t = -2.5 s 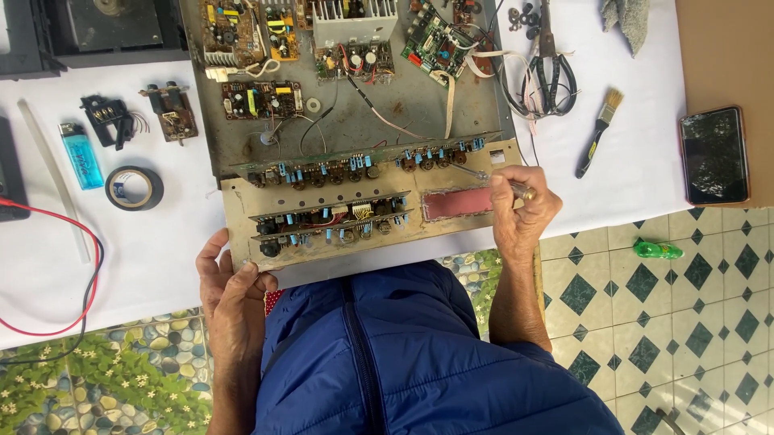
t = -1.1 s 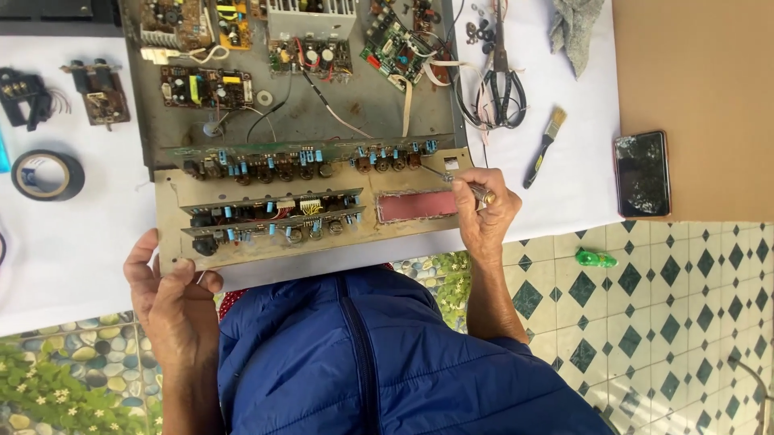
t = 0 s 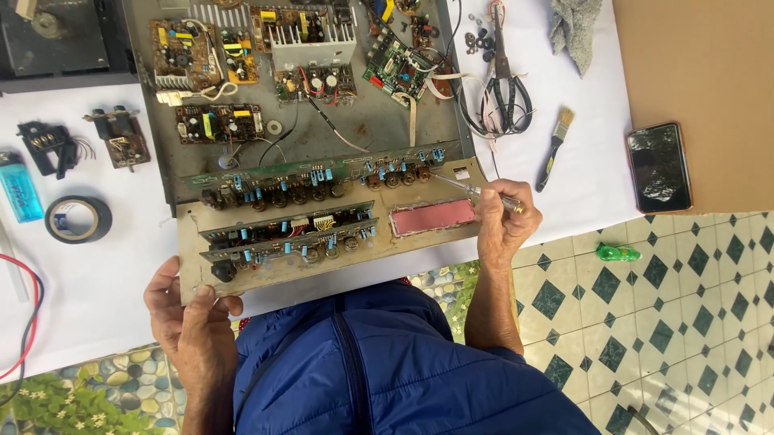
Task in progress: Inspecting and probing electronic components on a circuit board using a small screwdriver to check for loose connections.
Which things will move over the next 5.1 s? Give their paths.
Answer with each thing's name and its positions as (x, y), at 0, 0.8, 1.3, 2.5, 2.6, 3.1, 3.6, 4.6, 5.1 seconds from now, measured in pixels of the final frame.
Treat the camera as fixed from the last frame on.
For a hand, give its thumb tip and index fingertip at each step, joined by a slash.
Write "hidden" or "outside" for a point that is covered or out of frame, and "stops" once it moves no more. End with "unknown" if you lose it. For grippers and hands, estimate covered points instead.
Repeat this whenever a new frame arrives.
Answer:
small clear-handled tester screwdriver: (476, 192) (470, 186) (459, 189) (453, 195) (447, 196) (440, 202) (439, 196) (430, 196) (426, 198)
right hand: (488, 188)/(486, 191) (480, 185)/(478, 186) (465, 190)/(463, 184) (458, 196)/(458, 193) (453, 196)/(453, 192) (460, 195)/(443, 202) (438, 197)/(442, 195) (426, 198)/(433, 192) (422, 201)/(429, 194)

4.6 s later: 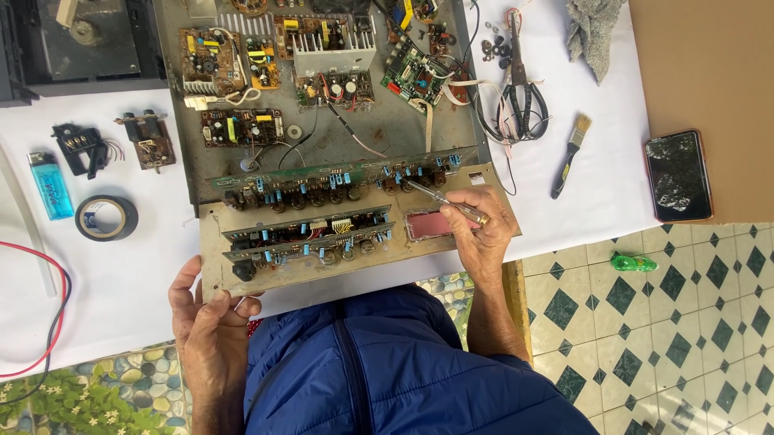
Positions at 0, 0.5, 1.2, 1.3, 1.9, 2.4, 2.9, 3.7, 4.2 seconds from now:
small clear-handled tester screwdriver: (447, 202) (444, 203) (445, 203) (444, 202) (438, 203) (431, 204) (420, 204) (415, 206) (413, 206)
right hand: (444, 204)/(451, 198) (440, 207)/(447, 200) (441, 203)/(449, 197) (440, 203)/(447, 197) (434, 206)/(441, 198) (424, 206)/(432, 199) (412, 207)/(422, 200) (408, 209)/(417, 201) (405, 209)/(414, 202)

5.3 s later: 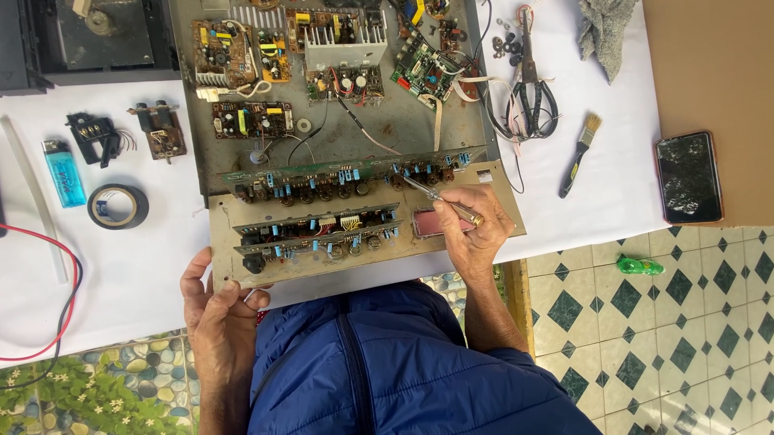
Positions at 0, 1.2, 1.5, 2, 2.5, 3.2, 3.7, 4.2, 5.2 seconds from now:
small clear-handled tester screwdriver: (440, 199) (433, 201) (433, 202) (424, 201) (432, 200) (421, 199) stops
right hand: (436, 197)/(445, 195) (431, 200)/(437, 198) (429, 199)/(435, 196) (419, 199)/(427, 196) (427, 198)/(433, 195) (417, 196)/(423, 194) (423, 195)/(429, 194) (424, 197)/(430, 196) (427, 199)/(436, 196)

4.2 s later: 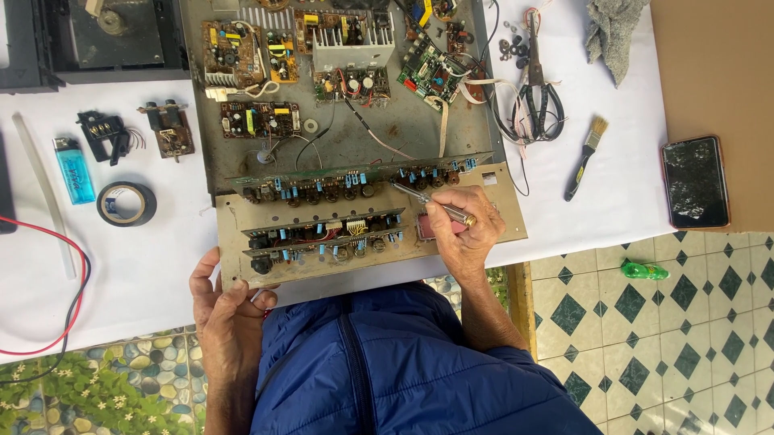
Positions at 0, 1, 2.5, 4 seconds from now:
right hand: (430, 199)/(436, 197) (433, 200)/(442, 198) (434, 200)/(441, 196) (453, 199)/(461, 198)

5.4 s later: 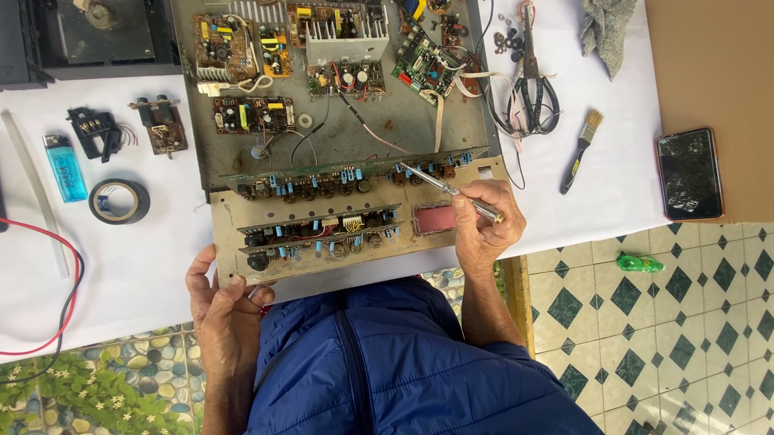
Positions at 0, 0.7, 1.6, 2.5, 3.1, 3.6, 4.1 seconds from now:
small clear-handled tester screwdriver: (452, 191) (452, 190) (466, 196) (466, 191) (471, 187) (493, 185) (491, 184)
right hand: (458, 191)/(468, 192) (460, 191)/(467, 191) (473, 197)/(479, 196) (476, 192)/(481, 191) (480, 187)/(484, 186) (505, 187)/(507, 187) (500, 185)/(504, 185)

